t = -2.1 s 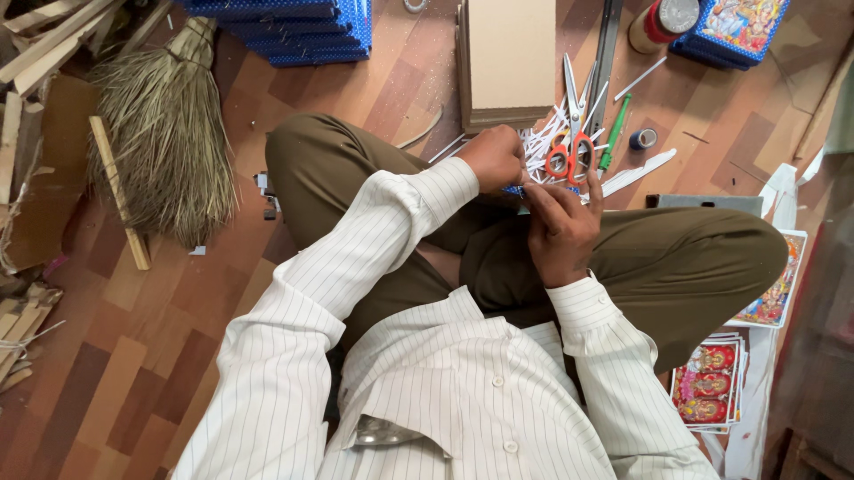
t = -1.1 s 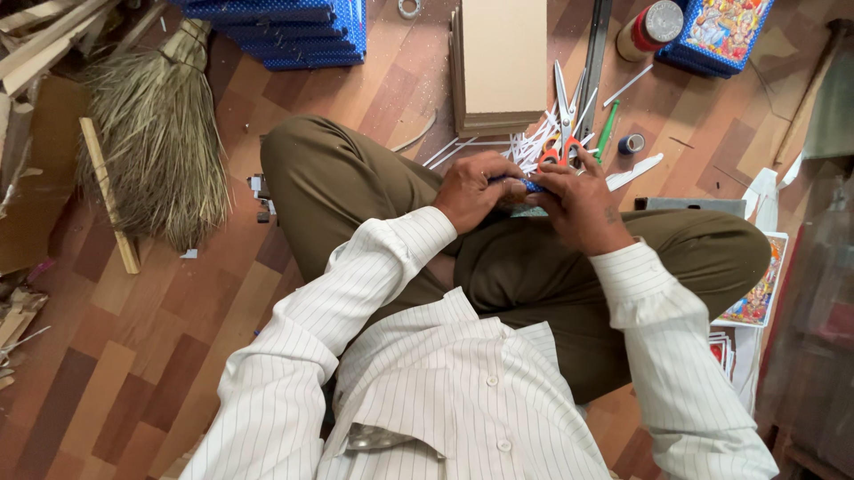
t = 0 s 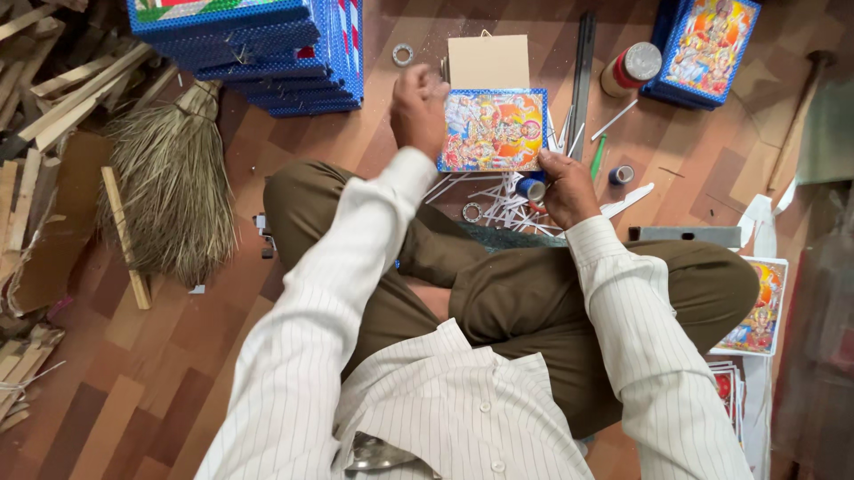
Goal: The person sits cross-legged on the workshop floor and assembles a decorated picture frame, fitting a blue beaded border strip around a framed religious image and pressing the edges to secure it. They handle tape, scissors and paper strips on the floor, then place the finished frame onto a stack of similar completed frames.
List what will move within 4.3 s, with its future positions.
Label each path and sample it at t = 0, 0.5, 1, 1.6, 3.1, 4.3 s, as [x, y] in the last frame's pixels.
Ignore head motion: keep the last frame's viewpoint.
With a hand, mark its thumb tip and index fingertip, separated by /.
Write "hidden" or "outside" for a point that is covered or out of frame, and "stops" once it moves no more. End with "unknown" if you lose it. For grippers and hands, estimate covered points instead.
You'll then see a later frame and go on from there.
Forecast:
blue-bordered religious picture frame: [492, 131] [490, 130] [494, 121] [495, 124] [494, 125] [514, 130]
left hand: [448, 83]/[434, 70] [523, 221]/[527, 192] [435, 183]/[426, 183] [434, 167]/[428, 151] [435, 159]/[430, 161] [476, 182]/[481, 187]
right hand: [544, 145]/[531, 146] [539, 147]/[533, 149] [530, 147]/[526, 150] [542, 176]/[550, 152] [540, 166]/[546, 153] [488, 171]/[493, 163]

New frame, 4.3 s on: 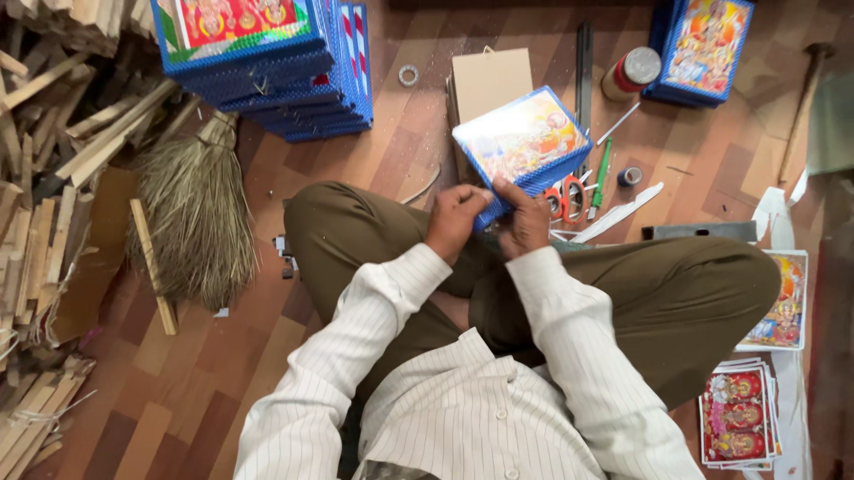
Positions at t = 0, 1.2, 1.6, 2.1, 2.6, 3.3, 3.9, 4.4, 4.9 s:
blue-bordered religious picture frame: [522, 140] [510, 115] [508, 118] [510, 117] [501, 115] [504, 114] [498, 126] [509, 114] [492, 119]
roll of blue patterned tape: hidden [573, 140] [574, 139] hidden hidden hidden hidden hidden [574, 121]
left hand: [488, 193]/[493, 198] [469, 94]/[467, 96] [471, 85]/[467, 99] [476, 81]/[469, 97] [476, 78]/[470, 95] [481, 86]/[469, 96] [472, 90]/[469, 93] [506, 123]/[527, 89] [562, 127]/[559, 118]
right hand: [499, 181]/[503, 173] [550, 110]/[555, 119] [556, 104]/[560, 115] [551, 99]/[558, 91] [508, 84]/[525, 98] [522, 98]/[520, 80] [520, 126]/[508, 110] [580, 101]/[592, 81] [586, 114]/[585, 109]

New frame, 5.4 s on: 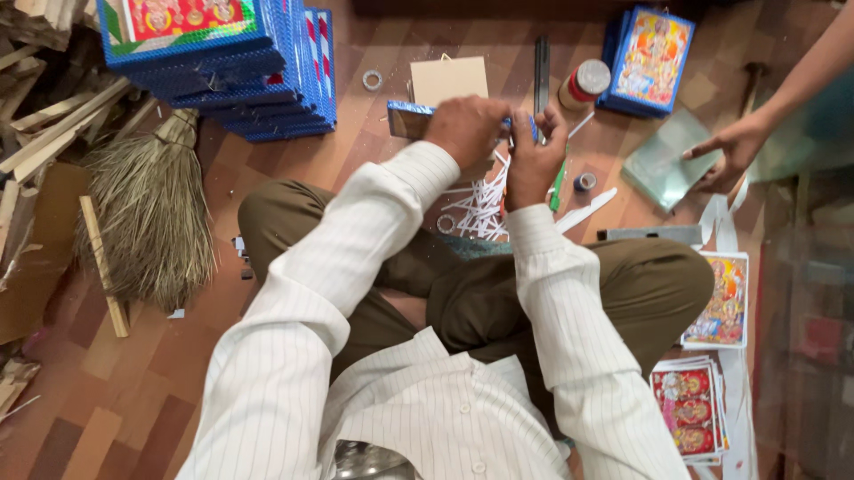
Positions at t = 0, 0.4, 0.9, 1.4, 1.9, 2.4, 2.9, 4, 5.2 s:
blue-bordered religious picture frame: [447, 124] [456, 126] [469, 126] [483, 138] [496, 141] [504, 144] [503, 141] [498, 148] [513, 214]
roll of blue patterned tape: [524, 129] [519, 133] [530, 126] [515, 140] [530, 142] [537, 141] [535, 140] [536, 138] hidden
thin cutter blade: hidden hidden hidden hidden hidden hidden [610, 124] [517, 131] hidden
left hand: [498, 126]/[498, 122] [408, 109]/[404, 100] [543, 94]/[519, 80] [535, 130]/[532, 127] [541, 134]/[536, 129] [548, 137]/[546, 128] [545, 134]/[543, 125] [553, 126]/[555, 123] [470, 106]/[475, 89]
right hand: [522, 112]/[541, 106] [523, 113]/[536, 107] [513, 114]/[565, 98] [531, 126]/[568, 105] [571, 192]/[578, 188] [563, 189]/[572, 191] [593, 138]/[623, 121] [528, 155]/[532, 149] [554, 206]/[548, 194]

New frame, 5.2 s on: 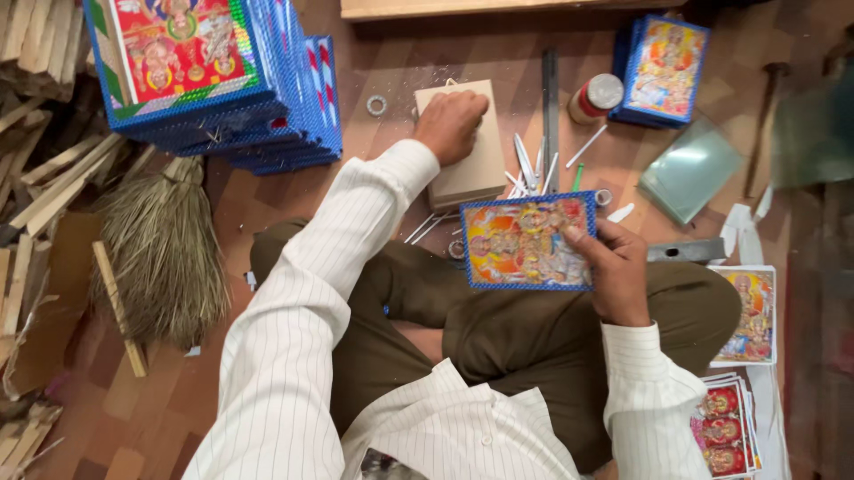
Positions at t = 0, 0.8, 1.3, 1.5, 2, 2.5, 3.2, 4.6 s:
blue-bordered religious picture frame: [528, 241] [452, 292] [448, 299] [450, 302] [450, 289] [483, 297] [492, 276] [503, 267]
left hand: [478, 126]/[483, 109] [453, 248]/[463, 252] [449, 267]/[460, 253] [445, 270]/[466, 252] [446, 254]/[452, 250] [473, 271]/[470, 264] [451, 224]/[446, 242] [482, 242]/[490, 232]
right hand: [572, 233]/[564, 219] [468, 288]/[475, 278] [462, 290]/[467, 273] [462, 287]/[473, 280] [472, 272]/[467, 225] [525, 247]/[517, 247] [569, 232]/[554, 226] [457, 333]/[453, 325]

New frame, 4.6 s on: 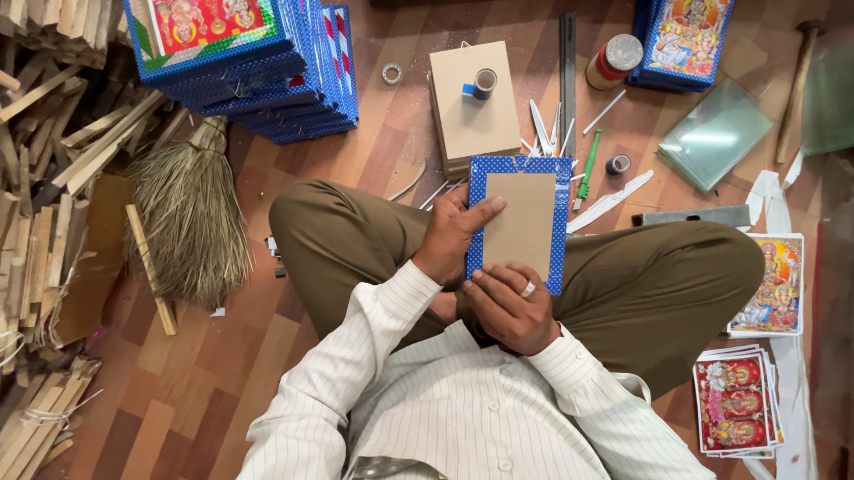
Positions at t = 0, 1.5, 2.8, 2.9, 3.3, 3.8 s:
blue-bordered religious picture frame: [518, 224] [490, 221] [478, 188] [494, 185] [522, 198] [715, 31]
left hand: [497, 199]/[505, 190] [446, 161]/[471, 171] [424, 153]/[480, 141] [438, 149]/[485, 138] [489, 140]/[486, 145] [497, 229]/[493, 218]
right hand: [471, 290]/[467, 280] [532, 261]/[517, 246] [531, 234]/[509, 236] [542, 230]/[526, 232] [584, 230]/[572, 222] [748, 62]/[731, 65]

